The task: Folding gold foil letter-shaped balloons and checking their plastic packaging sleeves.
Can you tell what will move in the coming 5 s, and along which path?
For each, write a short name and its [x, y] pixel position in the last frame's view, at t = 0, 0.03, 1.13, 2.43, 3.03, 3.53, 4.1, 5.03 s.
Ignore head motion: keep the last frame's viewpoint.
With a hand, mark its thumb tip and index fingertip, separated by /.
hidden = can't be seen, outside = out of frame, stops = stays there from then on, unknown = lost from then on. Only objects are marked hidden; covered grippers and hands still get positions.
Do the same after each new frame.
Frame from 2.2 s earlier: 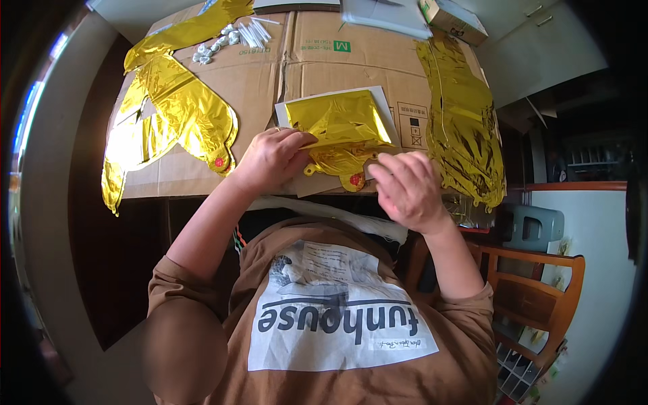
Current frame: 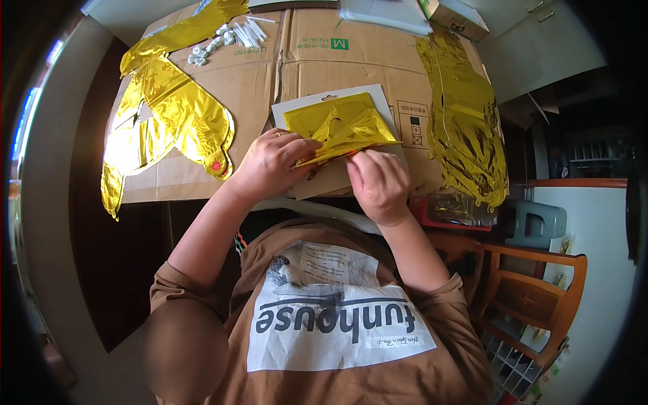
folded gold foil balloon: [340, 128] [340, 128] [343, 122] [340, 137] [332, 144] [343, 138] [345, 127] [337, 132]
small white ribbon bundle: hidden hidden hidden hidden [208, 57] [261, 76] [339, 176] hidden
left hand: [310, 164]/[316, 146] [311, 165]/[316, 145] [309, 135]/[313, 123] [314, 170]/[322, 159] [324, 174]/[329, 159] [319, 173]/[329, 158] [308, 154]/[316, 139] [316, 168]/[321, 150]
right hand: [351, 159]/[355, 154] [350, 162]/[352, 156] [336, 174]/[331, 150] [358, 191]/[360, 184] [212, 58]/[215, 55] [268, 81]/[268, 77] [348, 186]/[345, 177] [371, 136]/[370, 104]

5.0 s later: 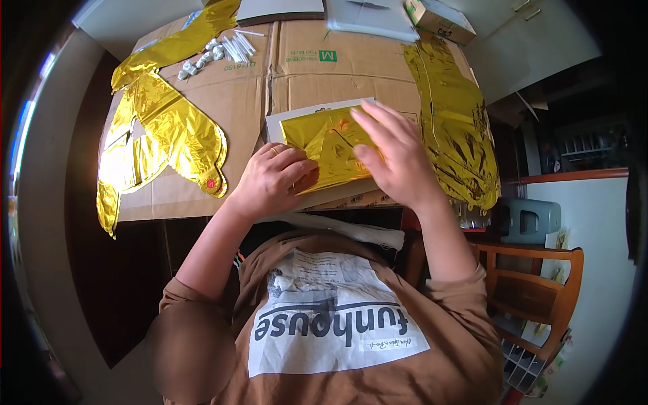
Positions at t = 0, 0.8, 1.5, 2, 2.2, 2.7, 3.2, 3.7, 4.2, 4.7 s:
folded gold foil balloon: [329, 147] [337, 154] [337, 151] [328, 153] [324, 153] [328, 154] [325, 155] [334, 151] [335, 152] [339, 157]
left hand: [309, 183]/[315, 165] [325, 182]/[306, 113] [327, 191]/[312, 118] [327, 193]/[309, 118] [322, 190]/[299, 111] [316, 184]/[298, 118] [317, 191]/[295, 119] [345, 171]/[308, 117] [345, 172]/[307, 113] [307, 151]/[288, 107]
right hand: [363, 149]/[362, 117] [402, 175]/[398, 178] [391, 172]/[395, 171] [341, 149]/[357, 109] [341, 151]/[356, 109] [341, 151]/[357, 108] [341, 152]/[356, 108] [341, 154]/[357, 110] [352, 146]/[363, 105] [373, 20]/[388, 19]

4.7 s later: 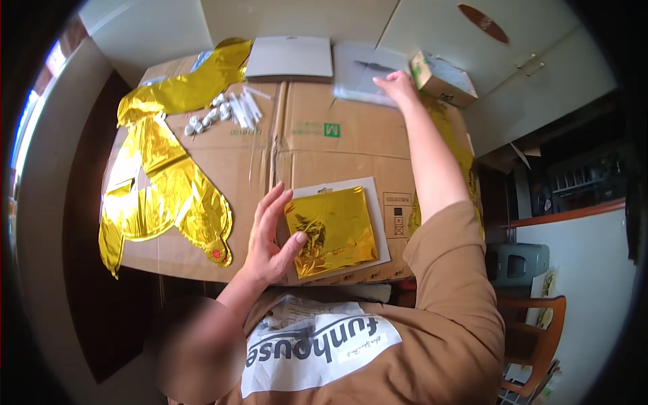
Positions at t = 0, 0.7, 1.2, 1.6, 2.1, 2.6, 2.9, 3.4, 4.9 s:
folded gold foil balloon: [330, 231] [326, 231] [326, 231] [326, 231] [343, 244] [371, 284] [336, 279] [352, 253] [325, 256]
white backing card: [330, 231] [326, 231] [326, 231] [329, 237] [343, 245] [371, 285] [335, 283] [352, 257] [326, 260]
clear plastic sleeve with warning text: [364, 73] [353, 74] [334, 133] [325, 164] [324, 165] [305, 172] [307, 187] [313, 208] [297, 220]
left hand: [302, 237]/[284, 191] [327, 134]/[330, 101] [300, 132]/[305, 127] [288, 139]/[290, 137] [295, 163]/[295, 163] [296, 202]/[296, 199] [302, 226]/[303, 224] [295, 236]/[306, 225] [284, 259]/[288, 247]
right hand: [369, 80]/[384, 78] [373, 81]/[378, 85] [351, 172]/[361, 159] [366, 276]/[388, 242] [365, 288]/[352, 276] [390, 311]/[391, 292] [373, 295]/[363, 282] [375, 283]/[370, 264] [341, 291]/[334, 282]

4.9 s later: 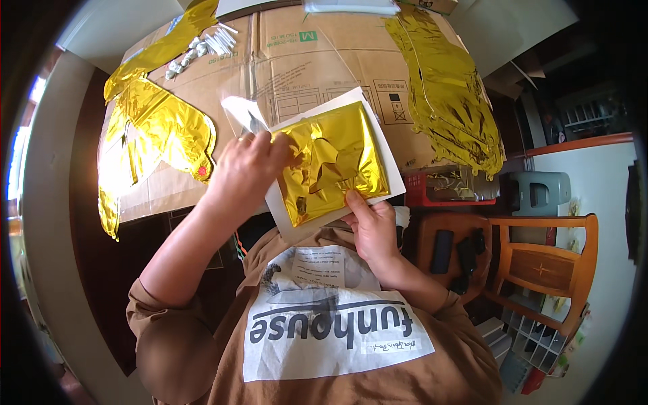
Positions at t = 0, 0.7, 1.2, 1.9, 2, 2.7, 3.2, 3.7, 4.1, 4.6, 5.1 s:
folded gold foil balloon: [330, 164] [320, 179] [320, 166] [308, 207] [306, 222] [334, 211] [323, 174] [329, 129] [327, 115] [331, 117] [334, 118]
white backing card: [330, 166] [321, 179] [320, 168] [308, 207] [305, 219] [333, 206] [320, 171] [325, 126] [324, 112] [326, 115] [329, 115]
clear plastic sleeve with warning text: [283, 109] [293, 106] [295, 122] [294, 172] [295, 191] [332, 206] [320, 172] [325, 128] [324, 115] [326, 118] [330, 118]
left hand: [276, 156]/[278, 140] [321, 133]/[317, 127] [212, 115]/[208, 109] [278, 235]/[286, 214] [277, 250]/[288, 228] [293, 261]/[271, 203] [281, 235]/[254, 180] [291, 188]/[270, 148] [287, 170]/[270, 132] [294, 165]/[295, 144] [300, 167]/[296, 159]
right hand: [350, 194]/[342, 186] [338, 194]/[330, 190] [348, 195]/[340, 188] [358, 235]/[346, 215] [389, 233]/[364, 208] [386, 254]/[368, 224] [377, 225]/[368, 206] [383, 169]/[385, 176] [385, 155]/[398, 149] [377, 157]/[377, 145] [323, 196]/[324, 164]

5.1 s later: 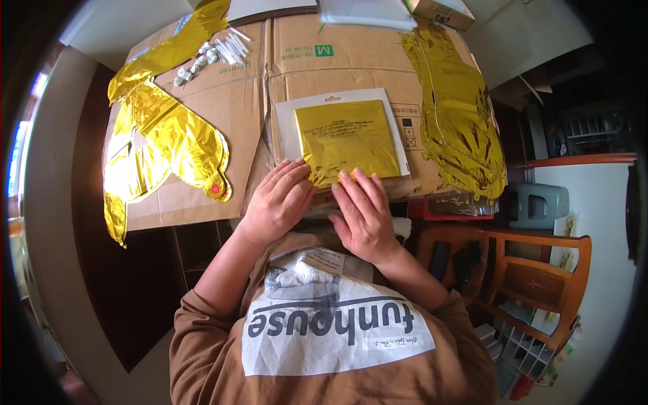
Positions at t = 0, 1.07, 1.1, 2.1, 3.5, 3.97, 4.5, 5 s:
folded gold foil balloon: [347, 142] [340, 140] [340, 141] [340, 136] [336, 131] [338, 134] [338, 140] [338, 141]
clear plastic sleeve with warning text: [343, 142] [339, 139] [338, 140] [339, 136] [335, 131] [338, 135] [338, 140] [338, 141]
white plastic straw: hidden hidden hidden [408, 141] [387, 140] [388, 135] [389, 145] [389, 148]
left hand: [312, 189]/[310, 183] [314, 196]/[313, 188] [314, 197]/[313, 189] [321, 202]/[323, 189] [348, 179]/[351, 171] [379, 191]/[392, 180] [372, 196]/[391, 186] [369, 196]/[392, 186]
right hand: [333, 217]/[335, 187] [355, 225]/[350, 211] [355, 221]/[351, 209] [416, 145]/[420, 142] [398, 168]/[397, 156] [402, 191]/[404, 178] [403, 202]/[409, 190] [402, 197]/[408, 195]

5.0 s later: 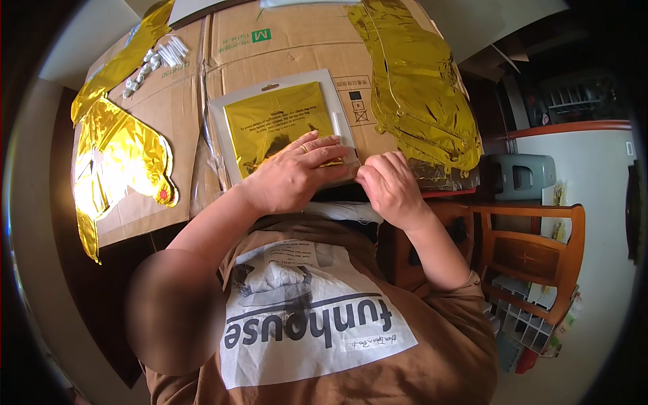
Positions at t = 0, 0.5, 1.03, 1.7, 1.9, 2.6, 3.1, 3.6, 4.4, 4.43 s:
folded gold foil balloon: [280, 127] [281, 127] [277, 135] [284, 134] [287, 135] [279, 142] [287, 148] [289, 143] [327, 225] [339, 224]
white backing card: [280, 125] [281, 125] [277, 133] [283, 132] [285, 133] [280, 139] [287, 145] [289, 140] [329, 221] [341, 220]
clear plastic sleeve with warning text: [280, 127] [281, 127] [277, 135] [283, 134] [285, 135] [280, 141] [287, 145] [289, 140] [329, 221] [341, 220]
white plastic straw: [337, 126] [338, 124] [335, 135] [341, 134] [346, 137] [341, 141] [345, 153] [348, 148] [375, 262] [382, 264]
thin clear adhesive liner strip: [356, 176] [341, 196] [276, 211] hidden hidden hidden hidden hidden hidden hidden
left hand: [321, 181]/[345, 167] [324, 190]/[345, 174] [242, 229]/[247, 219] [160, 236]/[158, 235] [153, 235]/[148, 232] [251, 216]/[254, 188] [246, 203]/[240, 200] [249, 199]/[248, 160] [284, 243]/[303, 229] [295, 245]/[316, 233]
right hand: [359, 178]/[365, 175] [352, 203]/[359, 198] [340, 206]/[348, 189] [353, 202]/[354, 186] [358, 203]/[356, 182] [341, 191]/[337, 171] [347, 184]/[355, 181] [350, 179]/[373, 157] [398, 219]/[422, 165] [409, 222]/[420, 168]

